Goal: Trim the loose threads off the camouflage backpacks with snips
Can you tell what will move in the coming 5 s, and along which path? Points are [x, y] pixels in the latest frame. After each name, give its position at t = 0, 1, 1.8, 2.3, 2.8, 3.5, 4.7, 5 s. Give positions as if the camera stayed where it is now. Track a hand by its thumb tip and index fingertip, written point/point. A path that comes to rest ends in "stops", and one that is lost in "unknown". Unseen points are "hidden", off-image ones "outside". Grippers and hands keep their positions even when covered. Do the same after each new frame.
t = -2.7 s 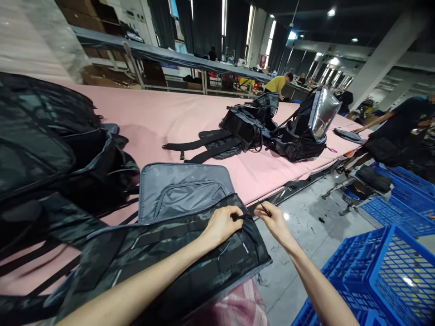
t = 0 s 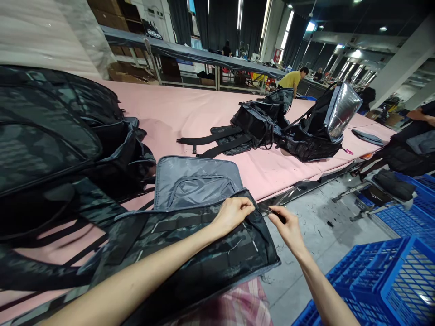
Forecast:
camouflage backpack with gray-lined flap: [194, 239] [196, 240] [197, 242] [174, 256] [166, 251] [184, 244] [182, 250] [184, 251]
small black thread snips: [275, 214] [261, 207] [276, 193] [138, 236] [172, 186] [198, 195] [206, 181] [200, 197]
left hand: [253, 209]/[253, 212] [246, 227]/[245, 219] [204, 215]/[206, 210] [104, 265]/[116, 254] [112, 256]/[117, 249] [167, 203]/[175, 202] [172, 209]/[175, 206] [164, 213]/[172, 208]
right hand: [270, 213]/[268, 209] [253, 210]/[254, 216] [268, 198]/[267, 196] [134, 242]/[136, 240] [147, 205]/[159, 207] [194, 199]/[196, 192] [202, 180]/[201, 188] [198, 200]/[198, 198]

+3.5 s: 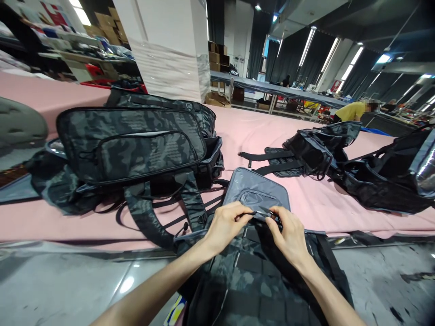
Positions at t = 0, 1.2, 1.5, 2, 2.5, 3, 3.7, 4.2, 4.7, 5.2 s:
camouflage backpack with gray-lined flap: [257, 258] [258, 264] [262, 266] [260, 267] [262, 268] [264, 266] [263, 265] [262, 264] [261, 264] [257, 261]
small black thread snips: [271, 216] [284, 206] [275, 218] [267, 226] [270, 227] [279, 218] [273, 218] [278, 215] [285, 213] [294, 211]
left hand: [249, 214]/[253, 214] [253, 221]/[253, 218] [248, 222]/[254, 220] [246, 224]/[253, 222] [248, 224]/[255, 223] [254, 221]/[255, 223] [258, 221]/[255, 225] [258, 224]/[256, 227] [254, 226]/[255, 228] [250, 225]/[254, 225]
right hand: [269, 218]/[268, 211] [283, 205]/[276, 210] [275, 221]/[272, 218] [268, 230]/[267, 226] [271, 227]/[267, 228] [276, 221]/[273, 220] [272, 219]/[269, 215] [270, 216]/[268, 214] unknown

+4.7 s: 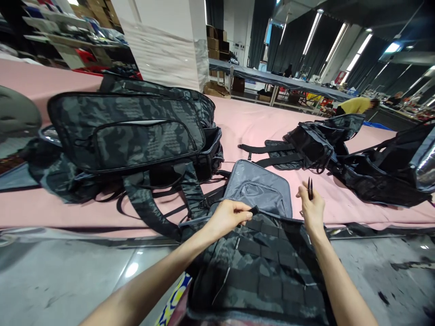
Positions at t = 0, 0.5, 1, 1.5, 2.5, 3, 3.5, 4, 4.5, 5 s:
small black thread snips: [284, 202] [293, 200] [272, 204] [272, 202] [228, 216] [242, 236] [229, 270] [222, 274] [224, 266] [247, 315]
left hand: [253, 215]/[254, 216] [249, 214]/[253, 214] [254, 206]/[251, 211] [253, 207]/[249, 211] [205, 230]/[210, 222] [204, 290]/[195, 285] [200, 270]/[193, 291] [201, 270]/[194, 290] [200, 274]/[191, 296] [206, 266]/[198, 279]

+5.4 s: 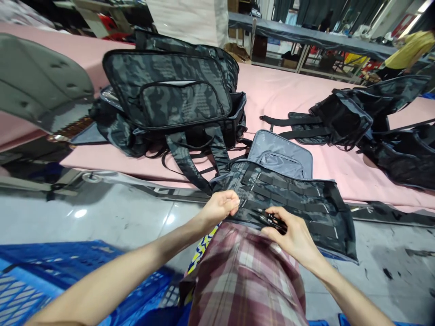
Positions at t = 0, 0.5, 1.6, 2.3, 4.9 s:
camouflage backpack with gray-lined flap: [281, 199] [277, 200] [274, 198] [271, 198] [272, 205]
small black thread snips: [273, 221] [241, 221] [245, 239] [240, 204] [369, 243]
left hand: [243, 200]/[235, 208] [232, 204]/[230, 213] [226, 217]/[227, 222] [226, 218]/[231, 222] unknown
right hand: [263, 228]/[264, 215] [238, 231]/[242, 221] [245, 225]/[240, 222] [237, 207]/[234, 213] [364, 235]/[361, 227]

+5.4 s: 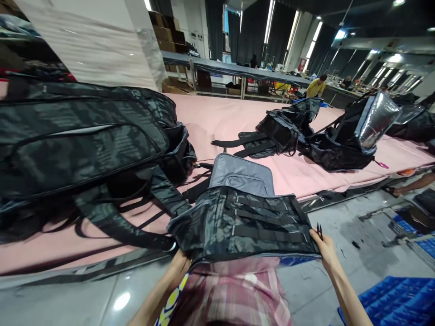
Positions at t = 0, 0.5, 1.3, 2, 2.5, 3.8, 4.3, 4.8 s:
camouflage backpack with gray-lined flap: [243, 219] [226, 215] [229, 241] [236, 241] [233, 240] [251, 211] [242, 181] [232, 236]
small black thread snips: [319, 233] [307, 227] [270, 208] [267, 207] [279, 197] [277, 190] [262, 204] [289, 206]
left hand: [200, 255]/[194, 259] [168, 193]/[170, 194] [146, 210]/[145, 194] [234, 209]/[232, 213] [243, 217]/[244, 219] unknown
right hand: [309, 232]/[307, 234] [285, 219]/[276, 221] [256, 209]/[247, 211] [265, 207]/[258, 206] [266, 202]/[266, 187] [261, 216]/[264, 184] [249, 230]/[259, 216] [277, 215]/[291, 219]

